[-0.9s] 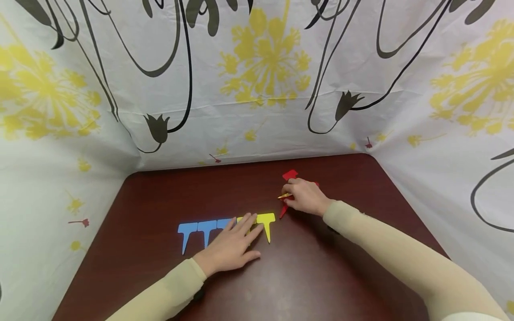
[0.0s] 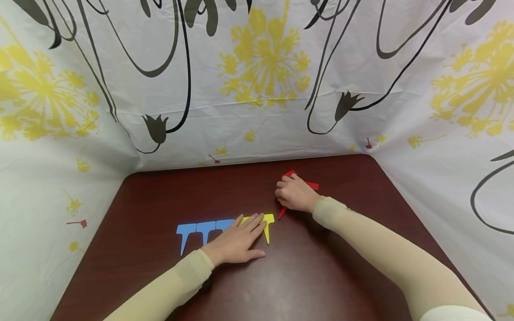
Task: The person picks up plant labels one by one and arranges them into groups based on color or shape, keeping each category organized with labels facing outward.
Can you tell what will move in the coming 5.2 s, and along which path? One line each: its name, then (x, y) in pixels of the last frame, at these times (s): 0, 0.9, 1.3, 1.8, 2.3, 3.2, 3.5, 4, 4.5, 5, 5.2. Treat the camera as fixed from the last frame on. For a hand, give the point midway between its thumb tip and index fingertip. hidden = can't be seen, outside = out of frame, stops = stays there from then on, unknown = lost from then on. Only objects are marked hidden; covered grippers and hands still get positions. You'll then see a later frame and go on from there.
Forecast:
yellow plant label: hidden (284, 191) (287, 209) (289, 227) (286, 220) stops
red plant label: (283, 210) (283, 210) (283, 210) (283, 210) (283, 210) (283, 210) (283, 210) (289, 198) (286, 203) hidden hidden
right hand: (284, 199) (289, 198) (293, 222) (298, 241) (296, 241) (289, 234) (289, 234) (293, 216) (289, 210) stops

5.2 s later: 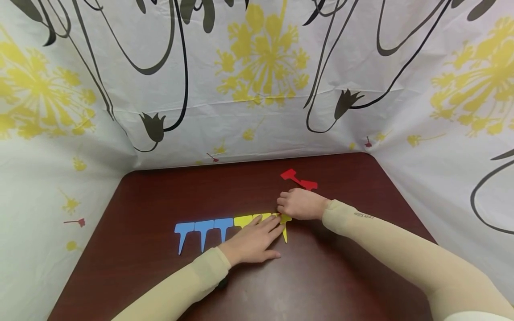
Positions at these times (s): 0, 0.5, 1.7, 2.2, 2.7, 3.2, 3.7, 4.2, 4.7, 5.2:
right hand: (289, 208) (290, 200) (313, 227) (307, 213) (306, 215) (305, 216) (309, 200) (309, 186) stops

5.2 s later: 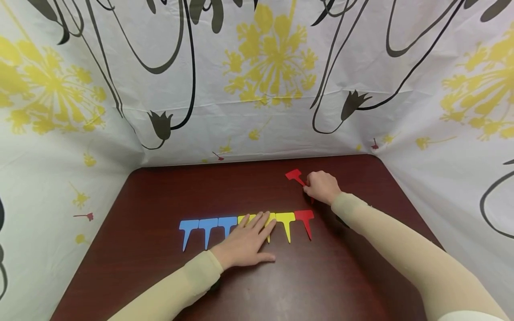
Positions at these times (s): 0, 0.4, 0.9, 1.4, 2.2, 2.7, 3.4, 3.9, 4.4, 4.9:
red plant label: (296, 177) (297, 177) (305, 179) (315, 195) (325, 210) (325, 214) stops
right hand: (314, 190) (316, 190) (326, 193) (337, 210) (344, 228) (343, 233) (339, 238) (340, 239) (339, 230) (328, 210)

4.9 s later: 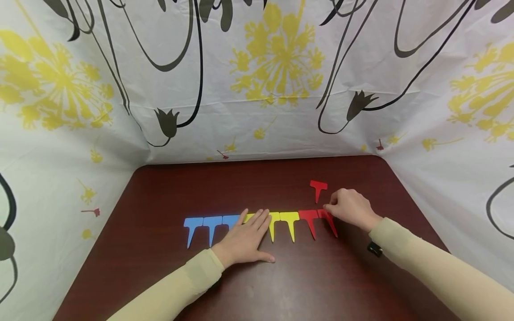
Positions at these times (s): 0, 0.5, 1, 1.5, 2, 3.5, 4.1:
red plant label: (319, 187) (318, 187) (317, 187) (317, 188) (332, 191) (348, 214) (348, 214)
right hand: (333, 210) (326, 204) (326, 204) (330, 205) (346, 205) (369, 236) (367, 238)

